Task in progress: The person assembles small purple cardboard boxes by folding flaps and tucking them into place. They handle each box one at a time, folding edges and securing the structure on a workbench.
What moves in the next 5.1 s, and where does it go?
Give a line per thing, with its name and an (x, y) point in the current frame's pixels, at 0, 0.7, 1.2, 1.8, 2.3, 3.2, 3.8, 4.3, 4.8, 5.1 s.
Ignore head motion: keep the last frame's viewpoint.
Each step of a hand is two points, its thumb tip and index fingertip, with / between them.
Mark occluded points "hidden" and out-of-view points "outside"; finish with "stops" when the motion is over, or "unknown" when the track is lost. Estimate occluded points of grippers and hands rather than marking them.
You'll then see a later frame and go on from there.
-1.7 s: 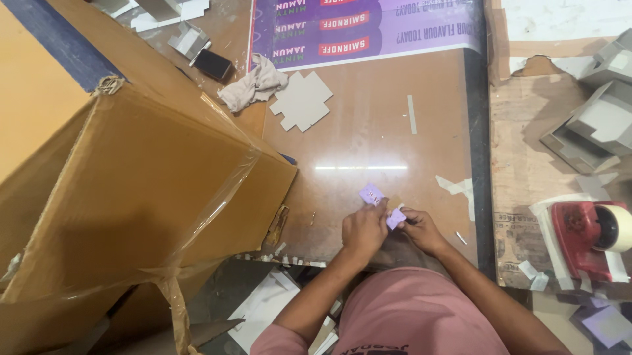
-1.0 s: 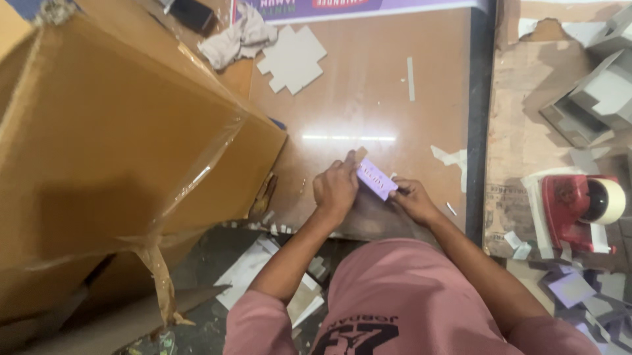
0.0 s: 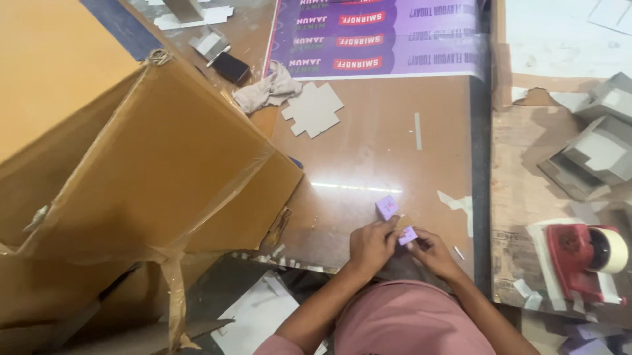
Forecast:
small purple cardboard box: (397, 222) (388, 217) (385, 221) (383, 218) (378, 221) (390, 210) (395, 218) (392, 212) (385, 209) (393, 210)
flat wooden creasing stick: (398, 226) (382, 216) (380, 214) (384, 218) (339, 191) (395, 228) (389, 194) (391, 212) (382, 203) (392, 210)
left hand: (394, 233)/(394, 218) (382, 226)/(384, 218) (375, 231)/(380, 211) (379, 228)/(385, 210) (349, 205)/(339, 197) (383, 233)/(393, 216) (384, 205)/(389, 190) (389, 211)/(401, 194) (378, 207)/(381, 194) (389, 218)/(393, 203)
right hand: (405, 245)/(399, 235) (401, 236)/(394, 235) (400, 238)/(392, 232) (395, 233)/(388, 227) (394, 236)/(386, 232) (389, 238)/(385, 230) (404, 232)/(395, 222) (403, 229)/(394, 224) (399, 236)/(393, 230) (398, 234)/(394, 224)

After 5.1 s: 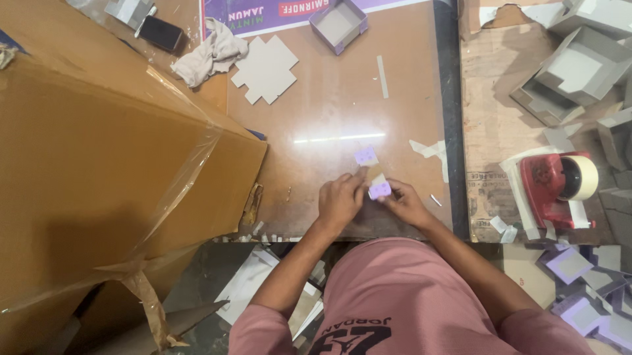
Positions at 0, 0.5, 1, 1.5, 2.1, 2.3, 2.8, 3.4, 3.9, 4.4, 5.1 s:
small purple cardboard box: (372, 174) (371, 177) (375, 181) (388, 169) (386, 171) (384, 171) (383, 166) (387, 163) (386, 160) (387, 158) (372, 178)
flat wooden creasing stick: (369, 176) (357, 153) (366, 154) (350, 165) stops
left hand: (365, 186)/(369, 169) (348, 162)/(350, 143) (360, 166)/(360, 152) (347, 167)/(345, 166) (385, 195)/(391, 195) (388, 194)/(393, 194) (395, 191)/(394, 192) (394, 189)/(393, 189) (393, 188)/(400, 182) (396, 187)/(408, 177) (379, 215)/(375, 166)
right hand: (379, 198)/(374, 188) (381, 195)/(375, 192) (384, 197)/(380, 191) (384, 201)/(385, 198) (403, 200)/(410, 182) (404, 197)/(407, 187) (404, 189)/(408, 187) (405, 167)/(410, 162) (403, 166)/(406, 164) (407, 161)/(414, 154) (380, 191)/(379, 194)

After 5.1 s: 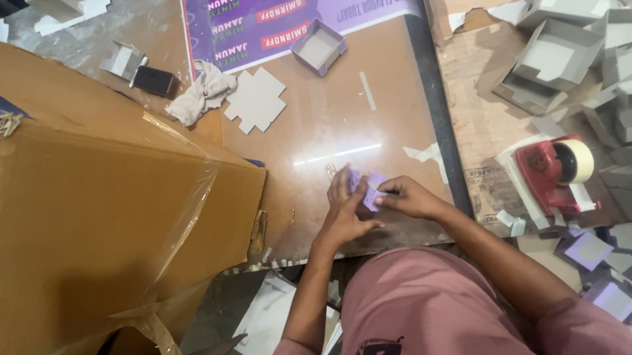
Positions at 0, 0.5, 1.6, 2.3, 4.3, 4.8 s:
small purple cardboard box: (367, 190) (387, 188) (395, 193) (381, 211) outside hidden
flat wooden creasing stick: (331, 172) (331, 172) (331, 172) (331, 172) (341, 183) (334, 184)
left hand: (379, 226)/(368, 178) (392, 203)/(386, 167) (391, 198)/(386, 169) (381, 226)/(368, 190) (354, 196)/(334, 184) (346, 190)/(327, 178)
right hand: (378, 202)/(377, 204) (390, 187)/(386, 174) (389, 189)/(390, 177) (394, 219)/(392, 207) outside (366, 267)/(339, 248)

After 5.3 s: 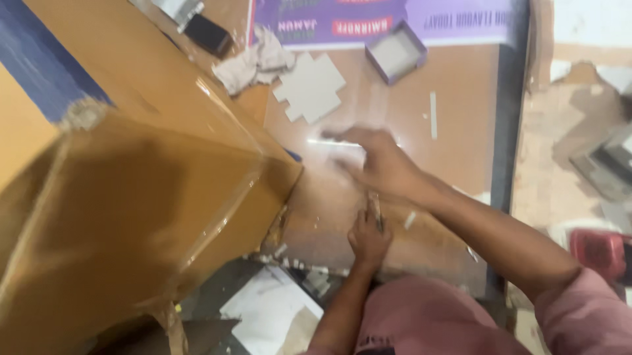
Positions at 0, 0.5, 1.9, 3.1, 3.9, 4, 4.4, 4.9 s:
small purple cardboard box: (396, 53) (392, 128) (425, 243) (421, 232) (429, 222) (426, 225) (430, 231) (422, 227)
flat wooden creasing stick: (374, 209) (372, 216) (449, 265) (459, 283) (463, 240) (476, 274) (462, 263) (432, 219)
left hand: (383, 215)/(372, 197) (382, 232)/(367, 220) (424, 268)/(446, 247) (436, 287)/(443, 261) (438, 260)/(454, 244) (446, 267)/(472, 249) (428, 256)/(453, 242) (414, 223)/(431, 210)
right hand: (347, 166)/(338, 142) (386, 146)/(384, 145) (452, 270)/(443, 271) (442, 271)/(435, 258) (449, 258)/(442, 244) (450, 259)/(444, 255) (456, 262)/(445, 246) (448, 260)/(440, 244)

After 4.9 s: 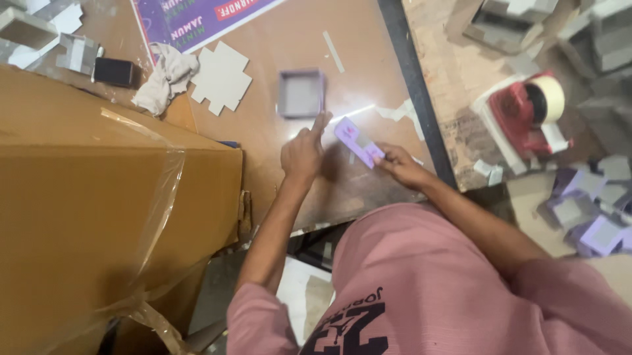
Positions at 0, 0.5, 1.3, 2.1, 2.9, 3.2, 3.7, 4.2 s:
small purple cardboard box: (359, 144) (376, 134) (368, 146) (365, 139) (378, 138) (375, 147) (375, 146) (365, 144)
flat wooden creasing stick: (321, 125) (362, 149) (368, 157) (333, 148) (358, 123) (362, 127) (366, 132) (358, 154)
left hand: (321, 138)/(330, 120) (353, 165)/(361, 139) (359, 164)/(376, 143) (339, 158)/(337, 137) (351, 136)/(359, 112) (353, 139)/(363, 116) (356, 144)/(366, 123) (357, 158)/(357, 145)
right hand: (377, 161)/(369, 151) (386, 160)/(379, 147) (383, 167)/(377, 166) (384, 168)/(376, 158) (390, 155)/(381, 154) (389, 162)/(381, 164) (389, 161)/(380, 161) (384, 171)/(377, 164)

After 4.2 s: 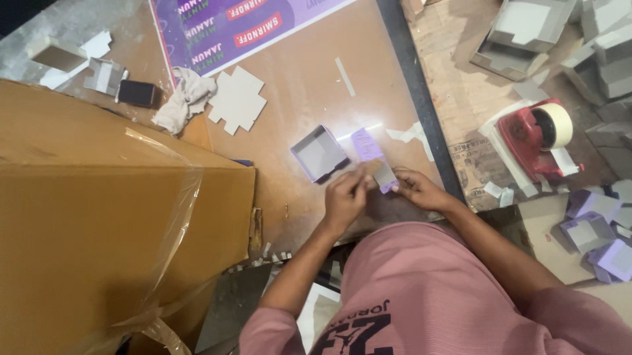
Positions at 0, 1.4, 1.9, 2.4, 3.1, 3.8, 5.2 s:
small purple cardboard box: (373, 161) (373, 168) (386, 157) (381, 163) (376, 156) (378, 163) (374, 180)
flat wooden creasing stick: (367, 171) (340, 139) (393, 178) (380, 167) (371, 126) (360, 168) (366, 219)
left hand: (366, 174)/(366, 162) (346, 153)/(351, 141) (375, 188)/(386, 170) (374, 167)/(383, 147) (364, 132)/(374, 125) (356, 179)/(362, 163) (361, 229)/(364, 225)
right hand: (393, 187)/(385, 181) (395, 187)/(389, 183) (396, 182)/(387, 173) (397, 178)/(386, 172) (364, 189)/(403, 139) (382, 197)/(402, 141) (386, 215)/(391, 177)

